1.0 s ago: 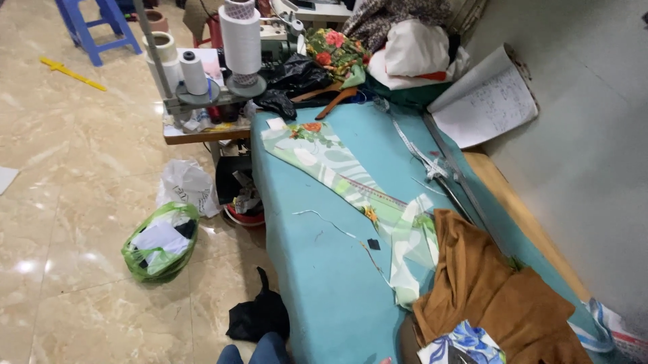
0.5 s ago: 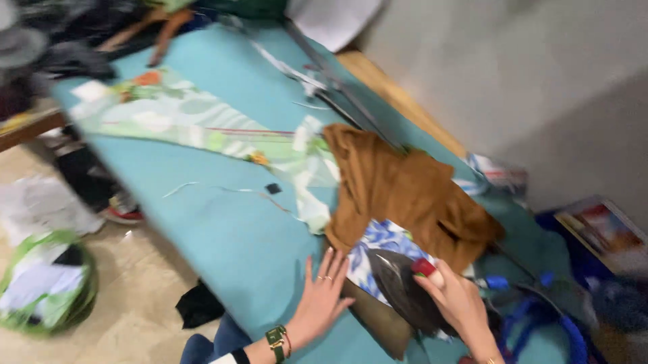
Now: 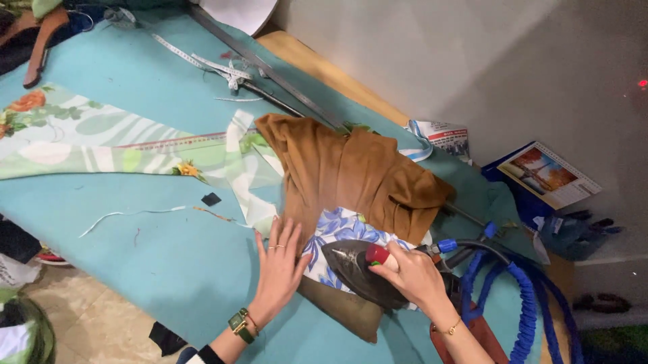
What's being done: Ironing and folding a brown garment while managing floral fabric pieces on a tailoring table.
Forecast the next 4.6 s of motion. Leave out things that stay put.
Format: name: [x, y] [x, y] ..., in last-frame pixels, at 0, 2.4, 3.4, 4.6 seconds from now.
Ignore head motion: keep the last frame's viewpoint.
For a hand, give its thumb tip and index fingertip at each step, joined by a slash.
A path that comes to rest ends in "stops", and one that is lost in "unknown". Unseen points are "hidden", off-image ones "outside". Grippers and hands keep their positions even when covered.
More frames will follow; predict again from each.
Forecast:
steam iron with red handle: [370, 271] [350, 268] outside [482, 342]
brown pleated garment: [349, 182] [349, 182] [349, 182] [353, 201]
blue and white floral cloth: [342, 235] [342, 235] [368, 265] [224, 131]
left hand: [311, 253]/[300, 224] [307, 264]/[300, 237] [363, 229]/[356, 234] [312, 259]/[315, 253]
right hand: [373, 268]/[392, 255] [382, 252]/[381, 245] outside [336, 276]/[337, 250]

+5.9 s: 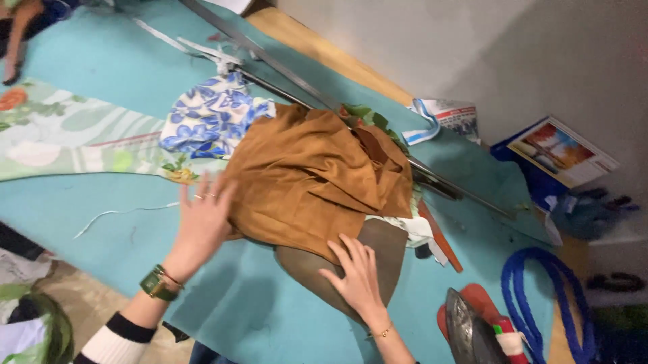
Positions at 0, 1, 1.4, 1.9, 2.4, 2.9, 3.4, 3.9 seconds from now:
brown pleated garment: [316, 182] [316, 196] [332, 180] [338, 164] [339, 177] stops
left hand: [218, 224]/[235, 182] [298, 247]/[294, 243] [323, 155]/[315, 153] [332, 229]/[338, 229] [308, 246]/[325, 239] [355, 245]/[354, 250] [344, 269]/[354, 251] [370, 273]/[375, 246]
right hand: [320, 268]/[330, 242] [385, 265]/[384, 260] [431, 176]/[432, 168] [410, 250]/[408, 241] [410, 274]/[406, 265] [380, 266]/[385, 255] [401, 279]/[395, 266] [404, 271]/[402, 259]

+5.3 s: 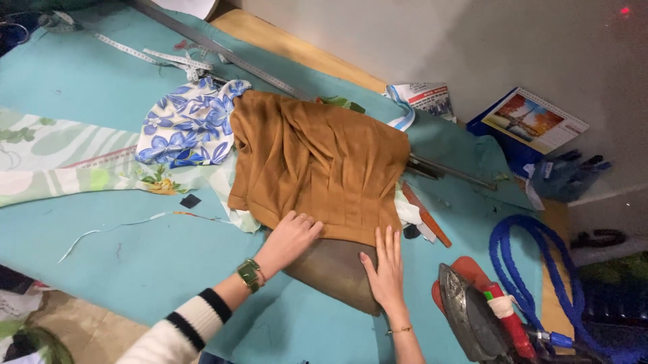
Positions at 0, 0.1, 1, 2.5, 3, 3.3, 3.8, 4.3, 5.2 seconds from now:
brown pleated garment: [319, 167] [318, 165] [308, 135] [308, 135] [308, 135] [308, 135] [308, 135] [322, 166] [326, 169]
blue and white floral cloth: [189, 125] [189, 125] [189, 125] [133, 209] [165, 303] [199, 306] [308, 327] [438, 300] [424, 209]
left hand: [310, 229]/[312, 232] [318, 233]/[319, 227] [300, 253]/[304, 222] [106, 262]/[89, 247] [218, 276]/[232, 265] [256, 271]/[262, 275] [306, 334]/[291, 331] [304, 248]/[299, 242] [318, 216]/[311, 212]
right hand: [363, 254]/[379, 228] [367, 255]/[385, 231] [367, 251]/[383, 229] [171, 191]/[181, 203] unknown

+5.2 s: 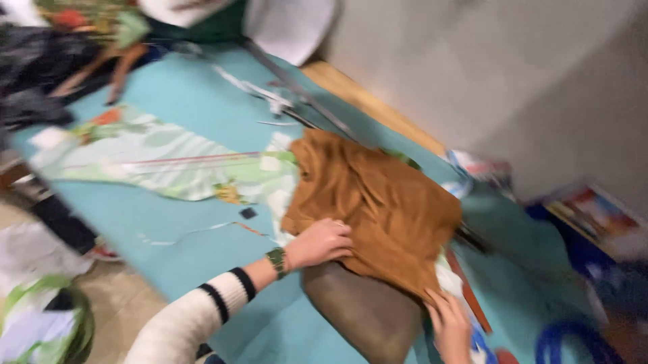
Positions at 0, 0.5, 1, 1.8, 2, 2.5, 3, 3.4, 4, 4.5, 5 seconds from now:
brown pleated garment: [370, 212] [377, 208] [391, 194] [364, 209] [372, 214] [379, 212] stops
blue and white floral cloth: [478, 346] [478, 346] [478, 346] [478, 346] [478, 346] [478, 346] [460, 321] outside [426, 363] [380, 309] [379, 308]
left hand: [356, 253]/[350, 248] [326, 250]/[325, 241] [347, 213]/[354, 196] [323, 279]/[326, 279] [358, 292]/[356, 274] [390, 313]/[398, 280] [400, 329]/[405, 283] outside/[481, 351] [407, 329]/[386, 331] [345, 242]/[350, 237] [354, 308]/[343, 293]

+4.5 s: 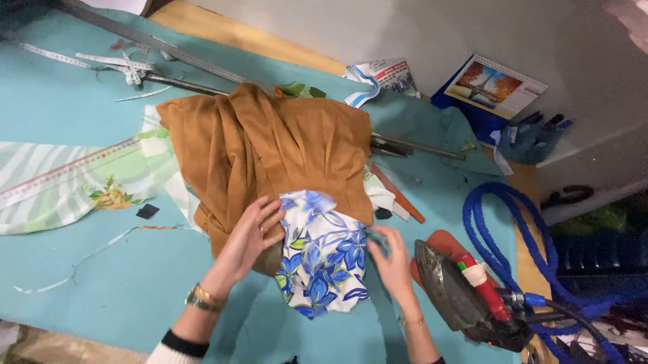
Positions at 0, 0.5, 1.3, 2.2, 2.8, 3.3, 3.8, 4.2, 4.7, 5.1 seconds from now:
blue and white floral cloth: [322, 253] [319, 253] [335, 278] [312, 271] [372, 166] [332, 200] [330, 187] [335, 185] [334, 195] [334, 195]
left hand: [258, 206]/[268, 197] [295, 264]/[280, 254] [301, 284]/[297, 286] [270, 243]/[273, 244] [307, 120]/[298, 122] [291, 236]/[273, 238] [309, 210]/[312, 209] [310, 236]/[316, 224] [295, 232]/[298, 230] [287, 256]/[292, 249]
right hand: [369, 242]/[372, 228] [338, 240]/[339, 237] [384, 269]/[379, 278] [371, 263]/[394, 243] [474, 165]/[474, 168] [393, 230]/[392, 220] [369, 209]/[369, 209] [365, 222]/[365, 215] [363, 220]/[364, 220] [361, 236]/[362, 236]

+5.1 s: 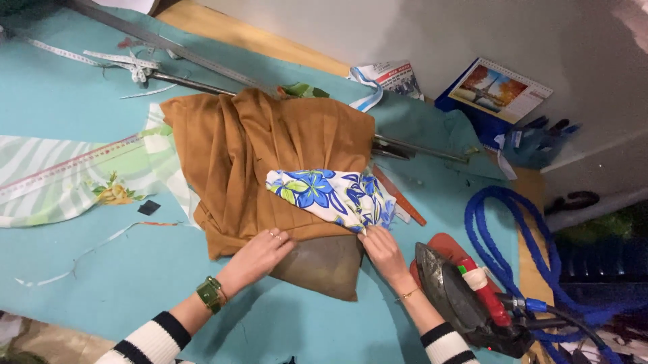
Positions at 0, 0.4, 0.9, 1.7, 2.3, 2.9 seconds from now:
blue and white floral cloth: [330, 198] [330, 198] [334, 200] [328, 202] [322, 215] [315, 210]
left hand: [285, 254]/[290, 247] [342, 263]/[341, 232] [352, 238]/[358, 213] [294, 230]/[301, 225] [344, 257]/[340, 219] [344, 269]/[347, 231]
right hand: [360, 236]/[361, 237] [373, 238]/[367, 229] [374, 233]/[374, 225] [395, 235]/[390, 228] [333, 254]/[341, 223] [452, 266]/[482, 245]

